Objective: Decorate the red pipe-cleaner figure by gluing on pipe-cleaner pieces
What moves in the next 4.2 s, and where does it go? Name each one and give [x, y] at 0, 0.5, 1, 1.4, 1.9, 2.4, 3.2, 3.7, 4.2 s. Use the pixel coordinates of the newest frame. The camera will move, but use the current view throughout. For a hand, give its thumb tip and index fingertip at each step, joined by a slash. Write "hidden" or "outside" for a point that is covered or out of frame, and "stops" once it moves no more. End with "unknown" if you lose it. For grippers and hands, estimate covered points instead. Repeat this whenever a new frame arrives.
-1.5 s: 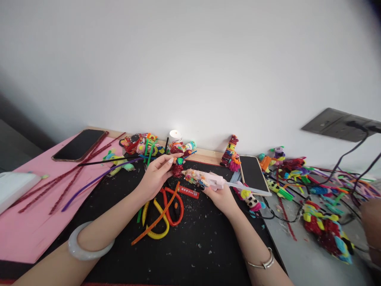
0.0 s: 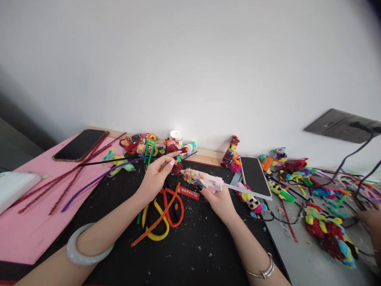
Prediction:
pink hot glue gun: [204, 180] [204, 179] [207, 178] [209, 172] stops
red pipe-cleaner figure: [174, 153] [173, 151] [169, 149] [175, 153] [189, 161] [187, 161] [184, 160] [184, 160] [179, 156]
left hand: [175, 161]/[176, 167] [175, 161]/[176, 166] [171, 158]/[174, 161] [176, 163]/[178, 168] [187, 180]/[191, 185] [187, 179]/[193, 183] [185, 175]/[193, 172] [185, 174]/[193, 172] [181, 170]/[188, 166]
right hand: [200, 187]/[198, 181] [201, 187]/[200, 186] [205, 182]/[207, 182] [214, 181]/[214, 168] [198, 186]/[194, 180] [203, 184]/[198, 185] [198, 186]/[194, 188] [198, 186]/[193, 188] [201, 185]/[194, 181]

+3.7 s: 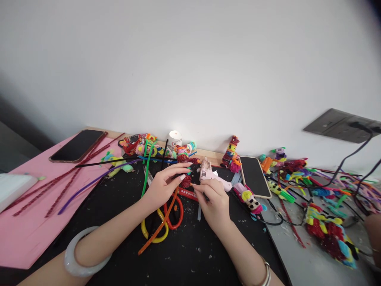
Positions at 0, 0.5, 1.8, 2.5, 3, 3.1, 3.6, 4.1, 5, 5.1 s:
right hand: [197, 187]/[192, 189] [200, 186]/[194, 182] [196, 190]/[190, 192] [197, 188]/[191, 189] [198, 188]/[191, 188] [197, 188]/[191, 189] [196, 189]/[190, 190] [197, 188]/[191, 189] stops

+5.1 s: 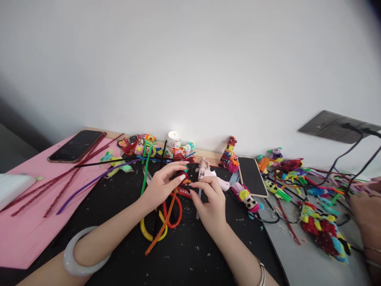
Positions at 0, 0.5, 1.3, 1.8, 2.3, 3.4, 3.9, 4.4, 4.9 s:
left hand: [184, 176]/[188, 170] [186, 179]/[189, 171] [186, 177]/[188, 170] [186, 179]/[190, 172] [186, 178]/[188, 172] [184, 184]/[189, 176] [184, 186]/[190, 183] [182, 180]/[186, 181] [182, 181]/[188, 181]
right hand: [194, 188]/[191, 186] [193, 188]/[190, 184] [193, 189]/[189, 187] [192, 188]/[188, 188] [191, 189]/[187, 190] [201, 183]/[196, 182] [196, 186]/[190, 186] [207, 179]/[201, 181] [197, 187]/[196, 184]

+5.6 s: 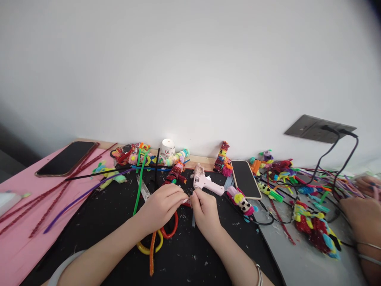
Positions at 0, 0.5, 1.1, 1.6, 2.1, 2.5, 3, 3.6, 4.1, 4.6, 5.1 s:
left hand: [183, 199]/[189, 200] [179, 194]/[185, 195] [184, 201]/[190, 203] [182, 199]/[186, 202] [180, 196]/[185, 199] [183, 200]/[187, 203] [181, 197]/[184, 201] [183, 202]/[187, 205] [183, 202]/[187, 205] [173, 193]/[177, 196] [176, 194]/[176, 200]
right hand: [192, 192]/[194, 207] [203, 184]/[198, 190] [192, 192]/[195, 207] [190, 195]/[190, 201] [197, 189]/[198, 203] [192, 193]/[193, 206] [189, 195]/[191, 201] [191, 193]/[195, 208] [192, 192]/[196, 208] [201, 187]/[205, 202] [193, 192]/[193, 201]

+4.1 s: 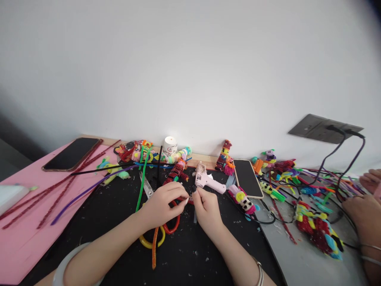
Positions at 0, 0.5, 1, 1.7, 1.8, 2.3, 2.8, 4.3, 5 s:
left hand: [185, 198]/[189, 202] [175, 189]/[179, 192] [178, 190]/[178, 197] [178, 186]/[183, 185] [173, 181]/[179, 179] [161, 173]/[168, 176] [170, 176]/[172, 176] [176, 179]/[168, 174] [181, 178]/[180, 170]
right hand: [194, 190]/[198, 205] [203, 185]/[207, 199] [195, 189]/[195, 198] [193, 191]/[191, 195] [193, 191]/[190, 192] [196, 186]/[189, 186] [198, 186]/[192, 187] [190, 194]/[185, 197] [197, 193]/[194, 190]

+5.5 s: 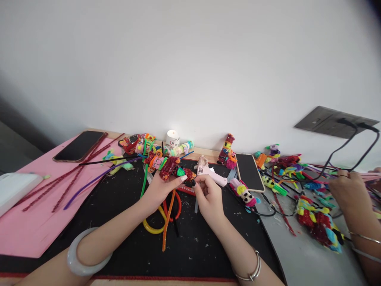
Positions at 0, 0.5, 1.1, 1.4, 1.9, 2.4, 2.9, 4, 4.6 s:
left hand: [186, 176]/[183, 169] [185, 176]/[182, 170] [185, 178]/[180, 173] [184, 178]/[181, 175] [184, 178]/[181, 176] [184, 178]/[181, 176] [184, 176]/[180, 171] [188, 183]/[186, 172] [188, 183]/[184, 167]
right hand: [196, 184]/[194, 184] [196, 184]/[192, 186] [195, 184]/[194, 190] [195, 185]/[194, 191] [194, 186]/[194, 192] [194, 186]/[194, 193] [200, 180]/[201, 191] [196, 183]/[199, 194] [198, 181]/[200, 194]

